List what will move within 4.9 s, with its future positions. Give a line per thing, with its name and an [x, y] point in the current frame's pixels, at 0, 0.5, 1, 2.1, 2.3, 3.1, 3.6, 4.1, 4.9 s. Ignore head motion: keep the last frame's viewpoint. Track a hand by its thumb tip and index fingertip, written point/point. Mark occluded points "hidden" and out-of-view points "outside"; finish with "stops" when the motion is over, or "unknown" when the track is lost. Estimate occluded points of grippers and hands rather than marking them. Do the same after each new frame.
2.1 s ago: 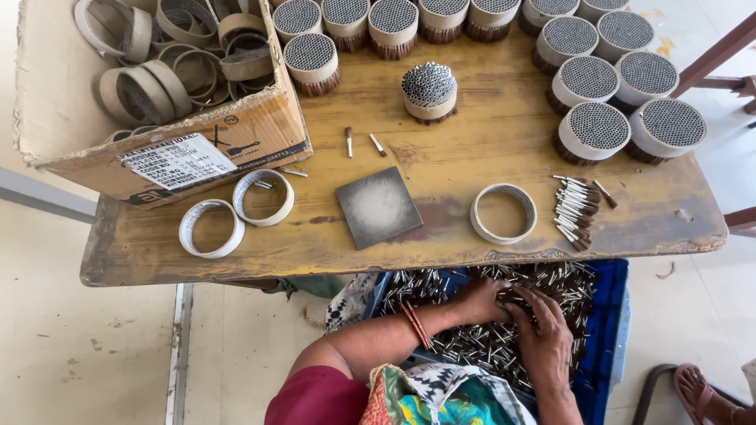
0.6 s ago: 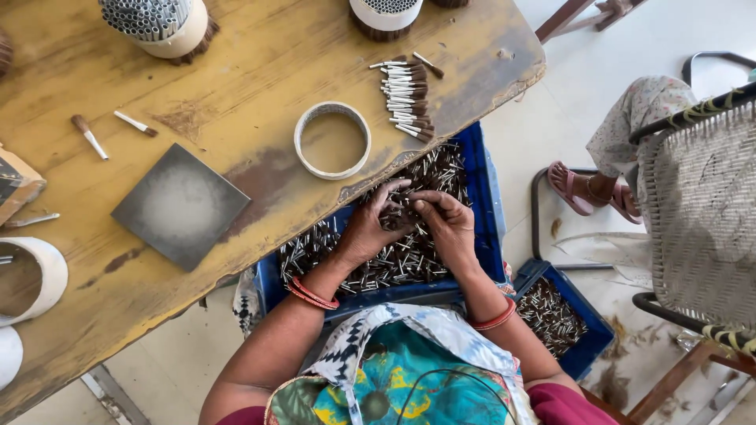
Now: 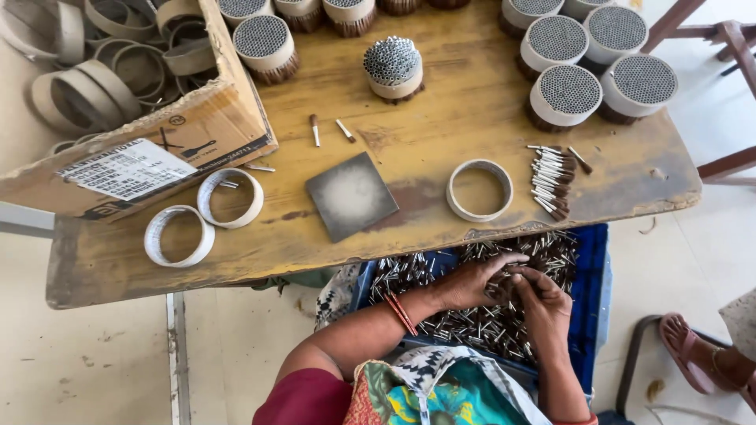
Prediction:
bunch of small brown brush heads with metal ferrules: [502, 284] [506, 289] [485, 279] [489, 279] [482, 287] [487, 273] [485, 274] [473, 292] [491, 274]
left hand: [510, 300]/[525, 255] [511, 310]/[533, 252] [499, 263]/[504, 261] [506, 278]/[514, 271] [501, 286]/[510, 273] [492, 289]/[494, 264] [498, 278]/[504, 267] [493, 302]/[502, 293] [491, 290]/[497, 268]
right hand: [516, 278]/[513, 269] [518, 278]/[516, 271] [482, 291]/[496, 262] [518, 273]/[516, 265] [474, 300]/[500, 249] [489, 286]/[488, 272] [509, 283]/[514, 273] [478, 308]/[488, 258] [502, 294]/[509, 268]

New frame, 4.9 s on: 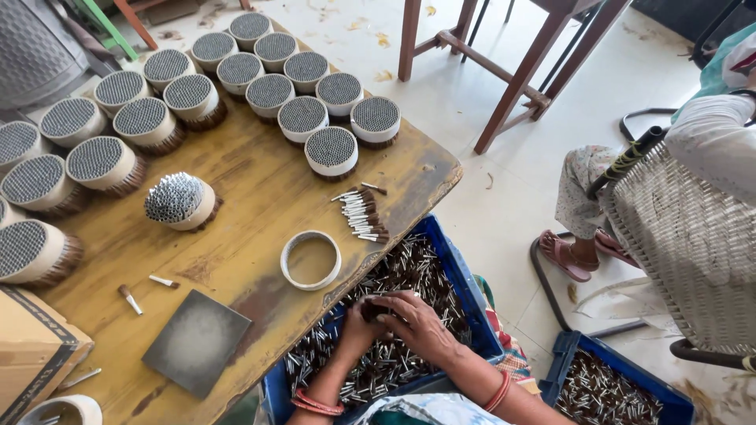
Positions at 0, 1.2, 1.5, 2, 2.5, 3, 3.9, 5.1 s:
bunch of small brown brush heads with metal ferrules: [373, 311] [370, 328] [371, 310] [388, 320] [378, 318] [364, 311] [382, 322] [370, 311]
left hand: [388, 320]/[385, 298] [380, 328]/[381, 315] [386, 327]/[380, 305] [400, 330]/[386, 284] [396, 330]/[381, 281] [373, 304]/[374, 296] unknown
right hand: [380, 326]/[374, 301] [377, 348]/[369, 304] [379, 340]/[376, 292] [389, 309]/[391, 303] [389, 304]/[394, 299] [388, 307]/[386, 296] [382, 344]/[367, 305] [369, 337]/[356, 289]

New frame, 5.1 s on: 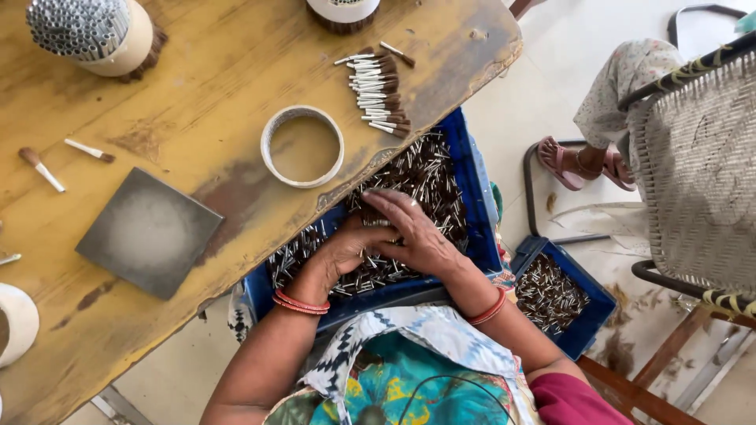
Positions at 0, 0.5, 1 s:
bunch of small brown brush heads with metal ferrules: [376, 221] [371, 205] [369, 220]
left hand: [393, 234]/[399, 213] [389, 221]/[386, 206] [366, 200]/[366, 189]
right hand: [373, 250]/[367, 196] [398, 214]/[398, 202] [372, 245]/[359, 237]

